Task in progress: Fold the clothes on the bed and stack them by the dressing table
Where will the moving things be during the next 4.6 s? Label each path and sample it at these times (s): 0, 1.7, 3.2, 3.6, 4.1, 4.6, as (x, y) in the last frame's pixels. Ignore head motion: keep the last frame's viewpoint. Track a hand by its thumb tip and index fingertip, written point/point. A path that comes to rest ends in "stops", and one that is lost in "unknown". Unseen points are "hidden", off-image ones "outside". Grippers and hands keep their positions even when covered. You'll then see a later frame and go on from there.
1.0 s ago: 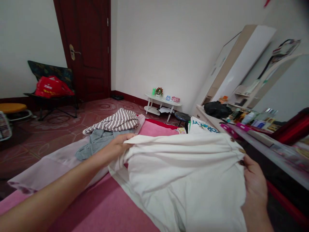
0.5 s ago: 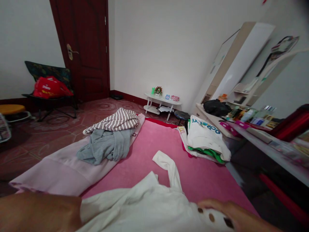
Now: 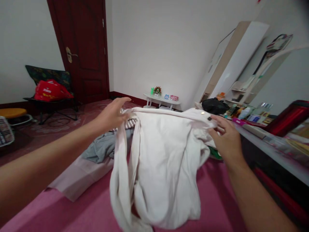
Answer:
white long-sleeved shirt with buttons: (163, 168) (155, 184) (158, 185) (154, 178) (155, 180) (151, 184)
left hand: (130, 116)/(132, 108) outside/(111, 227) (156, 176)/(161, 164) (156, 175)/(161, 163) (157, 174)/(161, 162) (141, 173)/(141, 175)
right hand: (210, 131)/(210, 123) (211, 192)/(202, 199) (200, 173)/(194, 170) (168, 140)/(170, 136) (167, 142)/(168, 135) (163, 150)/(165, 143)

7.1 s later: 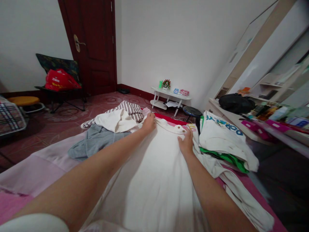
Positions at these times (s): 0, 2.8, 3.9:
white long-sleeved shirt with buttons: (154, 180) (158, 203) (152, 190)
left hand: (154, 124)/(154, 117) (159, 176)/(164, 162) (161, 177)/(163, 161)
right hand: (181, 135)/(186, 128) (200, 165)/(205, 154) unknown

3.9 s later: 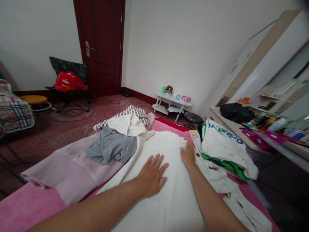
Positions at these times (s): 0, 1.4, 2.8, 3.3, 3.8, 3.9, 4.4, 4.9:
white long-sleeved shirt with buttons: (158, 190) (152, 197) (148, 210) (164, 203) (170, 192) (172, 194) (169, 187) (168, 189)
left hand: (167, 179)/(169, 164) (136, 102)/(128, 105) outside/(71, 219) outside outside (170, 192)/(168, 195) (165, 169)/(166, 156) (167, 170)/(167, 159)

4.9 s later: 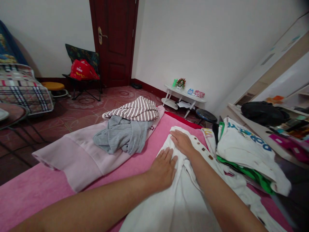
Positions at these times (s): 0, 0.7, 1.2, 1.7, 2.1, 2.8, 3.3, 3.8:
white long-sleeved shirt with buttons: (176, 190) (183, 200) (185, 199) (184, 204) (183, 205) (188, 202) (187, 195) (180, 193)
left hand: (177, 170)/(177, 157) (177, 173)/(177, 159) (177, 173)/(178, 159) (177, 171)/(176, 154) (177, 172)/(178, 156) (174, 151)/(175, 147) (190, 149)/(190, 145) (186, 144)/(187, 138)
right hand: (174, 137)/(171, 131) (217, 171)/(209, 168) (214, 174)/(213, 174) (204, 166)/(200, 169) (187, 192)/(185, 181) outside/(136, 230) outside (191, 174)/(190, 163)

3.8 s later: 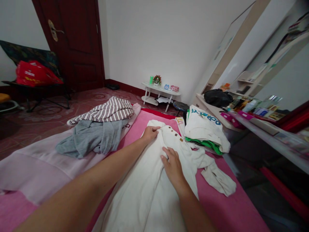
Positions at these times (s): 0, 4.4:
white long-sleeved shirt with buttons: (157, 174) (149, 172)
left hand: (160, 133)/(160, 128) (144, 110)/(142, 113)

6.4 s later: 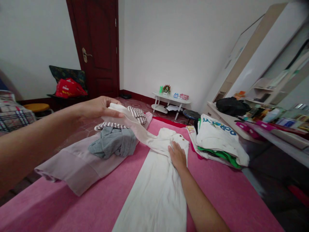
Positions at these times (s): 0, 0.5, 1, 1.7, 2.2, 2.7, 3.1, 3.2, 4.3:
white long-sleeved shirt with buttons: (159, 179) (161, 181) (161, 179) (160, 181) (158, 186) (160, 182) hidden hidden (166, 168)
left hand: (126, 117)/(126, 116) (163, 180)/(168, 178) (161, 149)/(161, 147) (157, 145)/(159, 145) (158, 162)/(164, 162) outside unknown
right hand: (170, 147)/(172, 141) (180, 145)/(178, 142) (181, 146)/(180, 142) (176, 142)/(175, 140) (176, 167)/(173, 154) outside unknown

